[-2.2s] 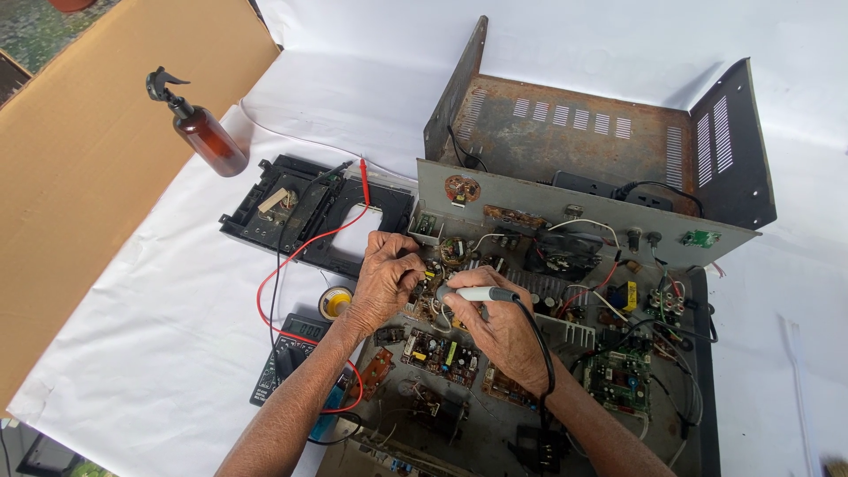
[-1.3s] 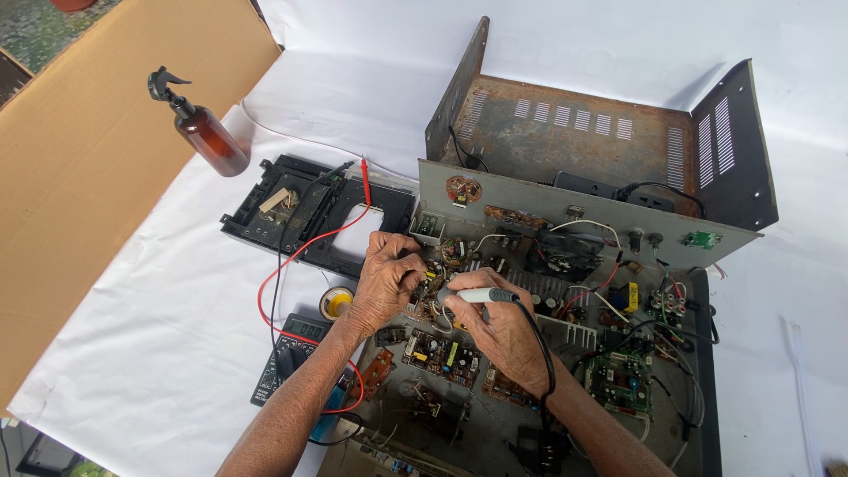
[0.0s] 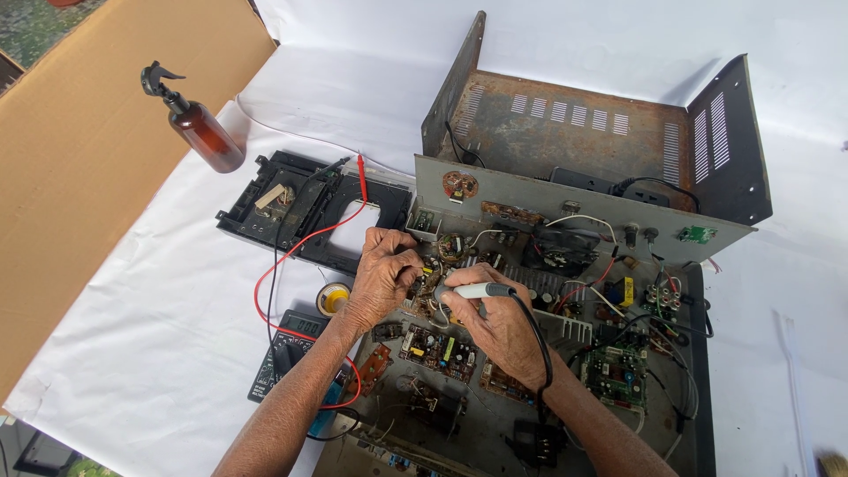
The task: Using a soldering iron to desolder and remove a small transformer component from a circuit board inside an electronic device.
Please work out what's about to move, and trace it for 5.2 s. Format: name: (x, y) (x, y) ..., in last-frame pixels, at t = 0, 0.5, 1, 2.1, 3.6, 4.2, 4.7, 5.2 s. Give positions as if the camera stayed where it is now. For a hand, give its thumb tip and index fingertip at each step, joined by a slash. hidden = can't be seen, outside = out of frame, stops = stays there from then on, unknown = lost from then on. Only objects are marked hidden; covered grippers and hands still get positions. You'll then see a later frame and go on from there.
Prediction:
grey and white soldering iron: (472, 290) (470, 291) (475, 289) (475, 290) (471, 296) (498, 259) (492, 265) (486, 272)
right hand: (444, 288)/(444, 278) (441, 281)/(448, 286) (441, 291)/(455, 297) (442, 287)/(448, 278) (447, 294)/(446, 282) (476, 260)/(477, 252) (470, 268)/(472, 260) (465, 272)/(465, 262)

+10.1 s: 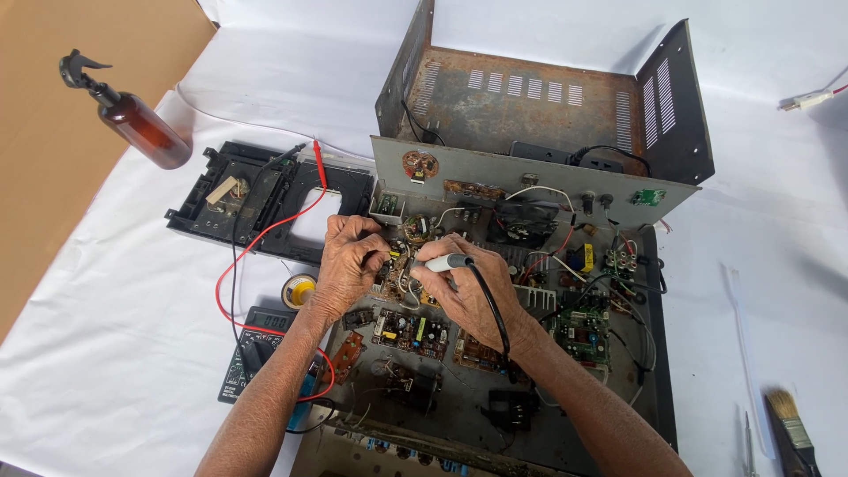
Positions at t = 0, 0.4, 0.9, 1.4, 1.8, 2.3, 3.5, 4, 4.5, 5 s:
grey and white soldering iron: (439, 264) (439, 264) (467, 250) (629, 238) (725, 278) (781, 359) (845, 381) (838, 416) (840, 457) (844, 459)
left hand: (387, 253)/(385, 257) (388, 253)/(385, 257) (387, 253)/(383, 257) (388, 255)/(385, 255) (381, 255)/(385, 249) (497, 442)/(516, 388) (461, 423)/(466, 389) (413, 269)/(415, 245) (428, 245)/(414, 227) (429, 245)/(426, 220)
right hand: (414, 265)/(426, 252) (417, 265)/(422, 251) (441, 255)/(442, 242) (588, 234)/(587, 230) (709, 268)/(686, 261) (758, 350)/(757, 329) outside/(838, 353) outside/(825, 382) outside outside

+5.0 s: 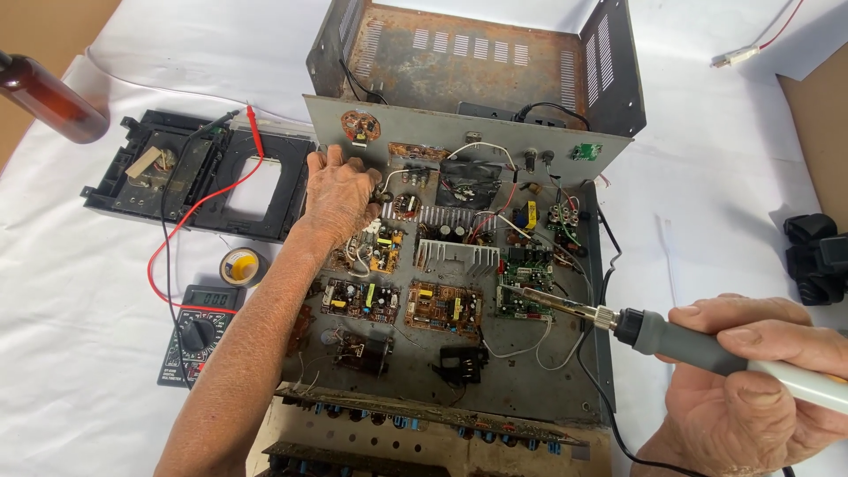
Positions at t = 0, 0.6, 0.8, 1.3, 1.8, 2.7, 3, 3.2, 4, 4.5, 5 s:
grey and white soldering iron: (726, 358) (711, 345) (705, 344) (687, 333) (686, 333) (697, 341) (725, 349) (734, 353) (706, 304) (665, 325) (652, 327)
small round transformer board: hidden hidden (369, 193) (361, 178) (370, 185) (374, 195) stops
left hand: (375, 208)/(370, 183) (360, 212)/(374, 187) (363, 204)/(372, 185) (366, 191)/(363, 171) (362, 195)/(379, 174) (362, 203)/(374, 193) (361, 205)/(371, 189) (363, 210)/(375, 168) (481, 382)/(488, 347) (527, 411)/(512, 335) (521, 410)/(510, 334)
right hand: (760, 366)/(741, 340) (735, 352)/(723, 325) (724, 346)/(717, 322) (701, 334)/(699, 311) (699, 335)/(699, 310) (713, 343)/(707, 321) (745, 350)/(738, 327) (759, 357)/(748, 329) (694, 292)/(679, 286) (641, 311)/(637, 301) (631, 314)/(629, 304)

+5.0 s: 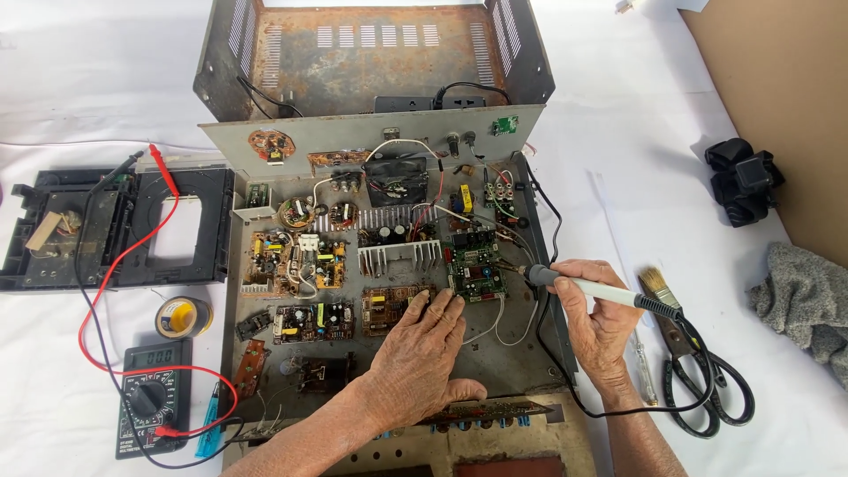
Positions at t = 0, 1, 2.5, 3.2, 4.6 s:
left hand: (485, 391)/(464, 319) (485, 385)/(472, 311) (501, 350)/(475, 286) (502, 347)/(475, 288) (495, 341)/(475, 284)

